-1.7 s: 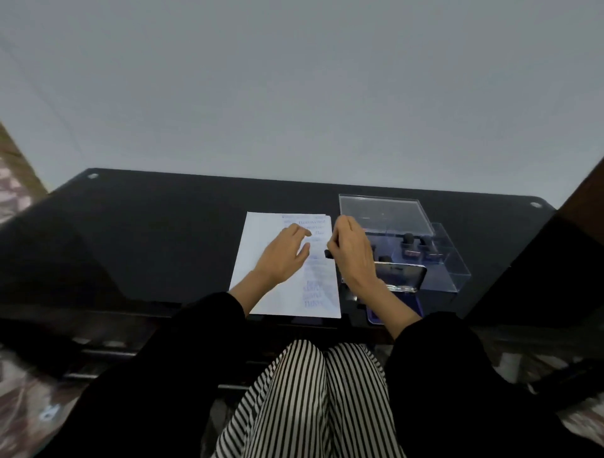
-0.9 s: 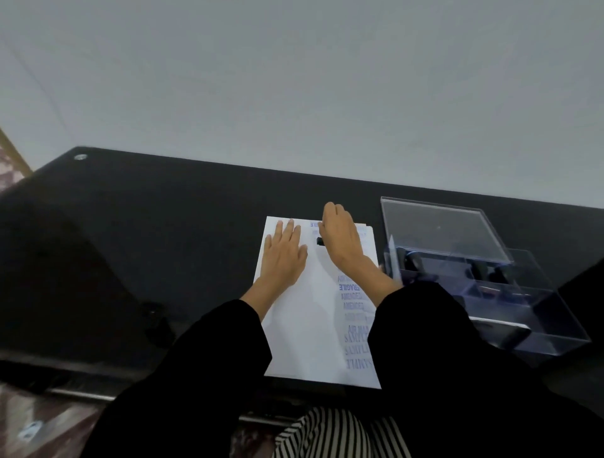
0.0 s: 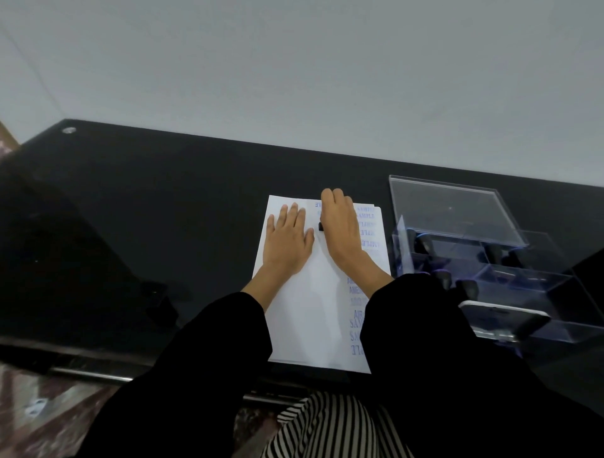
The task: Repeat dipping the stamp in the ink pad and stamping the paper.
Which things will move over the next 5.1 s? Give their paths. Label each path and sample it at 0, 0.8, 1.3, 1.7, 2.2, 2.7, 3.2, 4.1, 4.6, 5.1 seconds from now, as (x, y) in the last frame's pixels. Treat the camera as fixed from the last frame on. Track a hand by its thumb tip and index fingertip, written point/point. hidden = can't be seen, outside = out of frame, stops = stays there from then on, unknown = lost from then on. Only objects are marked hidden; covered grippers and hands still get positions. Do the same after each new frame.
black-handled rubber stamp: (323, 226) (322, 226) (322, 225) (322, 225) (322, 226) (359, 195) (447, 233) (481, 240) (458, 250) (459, 256)
left hand: (310, 226)/(301, 204) (310, 227)/(300, 204) (310, 227)/(301, 204) (310, 226)/(301, 203) (310, 226)/(300, 203) (308, 228)/(310, 210) (400, 261)/(409, 246) (435, 251)/(427, 223) (433, 253)/(422, 225) (434, 254)/(418, 225)
right hand: (323, 209)/(323, 195) (324, 215)/(322, 204) (323, 209)/(320, 196) (321, 210)/(319, 197) (321, 208)/(319, 196) (367, 176)/(363, 176) (440, 212)/(450, 215) (460, 235)/(476, 217) (460, 237)/(452, 232) (426, 245)/(437, 244)

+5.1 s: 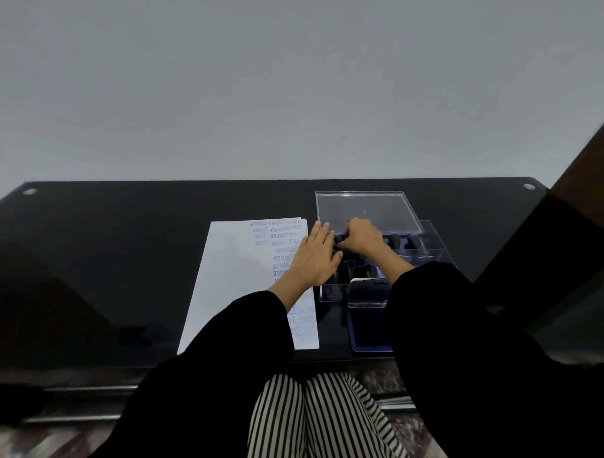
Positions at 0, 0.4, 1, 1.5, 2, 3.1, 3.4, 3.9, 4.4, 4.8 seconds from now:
black rubber stamp with blue-topped handle: (343, 241) (356, 216) (383, 245) (388, 300) (374, 306) (370, 311) stops
left hand: (339, 248)/(329, 228) (339, 241)/(334, 221) (340, 274)/(338, 245) (341, 331)/(343, 302) (362, 355)/(347, 307) stops
right hand: (339, 243)/(349, 241) (349, 219)/(353, 206) (379, 260)/(378, 251) (386, 321)/(387, 314) (378, 326)/(376, 316) (376, 329)/(372, 321) (375, 327)/(373, 320) (374, 313)/(375, 308) (370, 301)/(375, 304) (373, 321)/(382, 328)

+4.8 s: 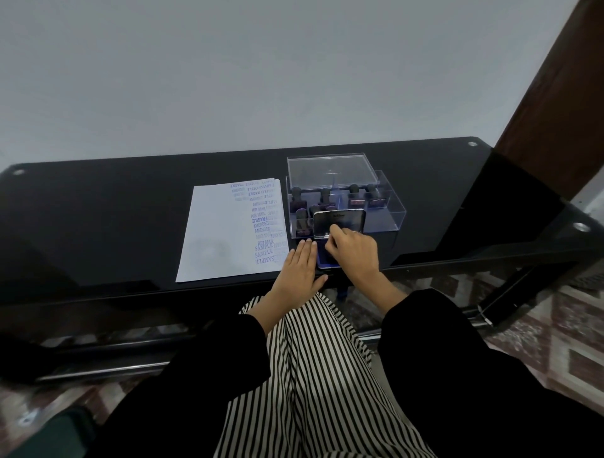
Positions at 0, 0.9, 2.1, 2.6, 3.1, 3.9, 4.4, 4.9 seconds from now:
black rubber stamp with blue-topped handle: (332, 243) (334, 245) (271, 181) (241, 189) (238, 195) stops
left hand: (326, 272)/(313, 239) (326, 271)/(313, 239) (227, 197)/(229, 183) (228, 207)/(221, 193) stops
right hand: (334, 247)/(339, 248) (334, 246)/(340, 248) (270, 163)/(276, 173) (239, 174)/(244, 180) (238, 181)/(242, 187) (237, 181)/(241, 187) (240, 186)/(242, 192) (238, 187)/(242, 192)

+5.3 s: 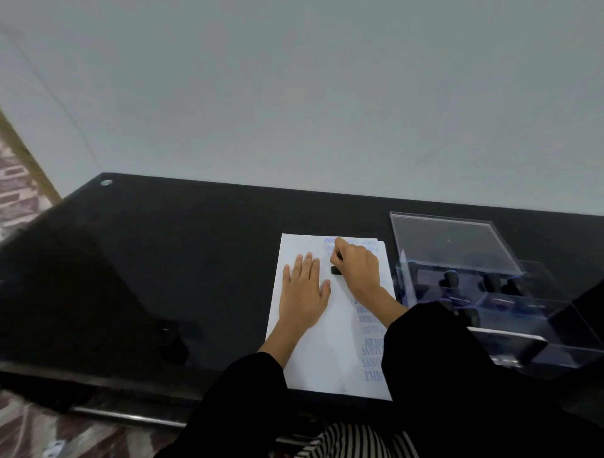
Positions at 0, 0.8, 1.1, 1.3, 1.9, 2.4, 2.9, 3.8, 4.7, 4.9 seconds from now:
black rubber stamp with blue-topped handle: (338, 263) (452, 255) (516, 328) (514, 361) (486, 368) (475, 364) (474, 364) (474, 364) (479, 362) (467, 331)
left hand: (329, 278)/(316, 255) (406, 282)/(410, 267) (441, 352)/(443, 337) (476, 400)/(454, 355) (479, 423)/(446, 353) (505, 442)/(441, 356) (504, 444)/(442, 354) (498, 437)/(440, 357) (468, 406)/(452, 359) (416, 329)/(419, 322)
right hand: (337, 247)/(341, 256) (455, 232)/(459, 250) (510, 303)/(522, 326) (513, 339)/(523, 357) (485, 348)/(491, 356) (471, 361)/(484, 374) (466, 363)/(483, 374) (464, 363)/(484, 375) (473, 360)/(491, 374) (466, 317)/(480, 338)

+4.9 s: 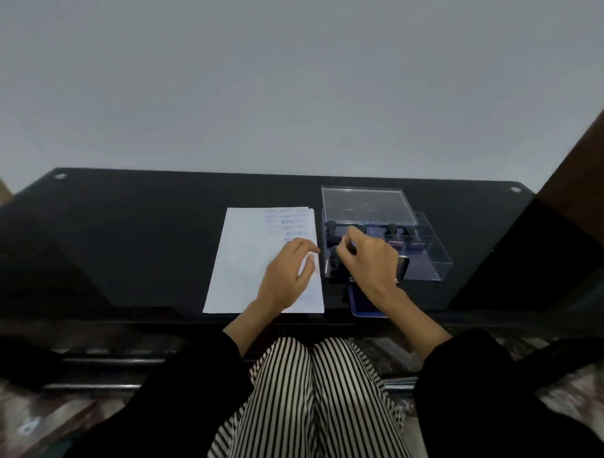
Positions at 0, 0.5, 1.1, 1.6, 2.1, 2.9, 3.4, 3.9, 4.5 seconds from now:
black rubber stamp with blue-topped handle: (347, 252) (285, 214) (274, 231) (273, 233) (273, 233) (274, 233) (297, 215) (316, 209) (398, 233)
left hand: (311, 253)/(318, 252) (258, 214)/(257, 203) (259, 238)/(256, 222) (260, 238)/(256, 221) (261, 238)/(256, 222) (261, 238)/(256, 222) (261, 238)/(256, 222) (273, 238)/(274, 224) (337, 261)/(342, 257)
right hand: (347, 243)/(354, 254) (286, 195)/(290, 204) (275, 213)/(279, 222) (278, 219)/(279, 226) (277, 219)/(278, 226) (276, 218)/(278, 225) (300, 202)/(302, 210) (319, 197)/(323, 207) (394, 216)/(403, 235)

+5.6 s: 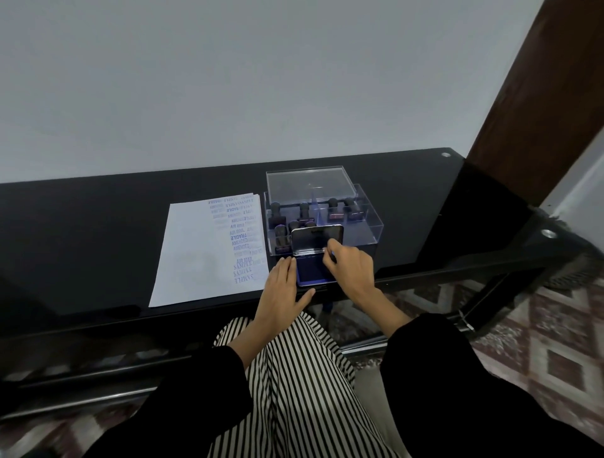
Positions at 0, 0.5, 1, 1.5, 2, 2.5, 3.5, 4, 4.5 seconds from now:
black rubber stamp with blue-topped handle: (332, 258) (330, 258) (329, 255) (329, 256) (333, 267) (333, 266) (334, 262) (284, 205) (219, 213)
left hand: (313, 284)/(292, 253) (314, 286)/(292, 257) (313, 286)/(292, 256) (312, 286)/(291, 257) (313, 286)/(292, 257) (312, 286)/(292, 256) (313, 285)/(292, 254) (242, 232)/(248, 222) (193, 218)/(192, 204)
right hand: (328, 245)/(334, 254) (326, 259)/(333, 263) (326, 257)/(331, 258) (327, 244)/(331, 257) (332, 252)/(334, 265) (331, 251)/(334, 265) (331, 255)/(334, 265) (276, 190)/(281, 205) (214, 194)/(223, 207)

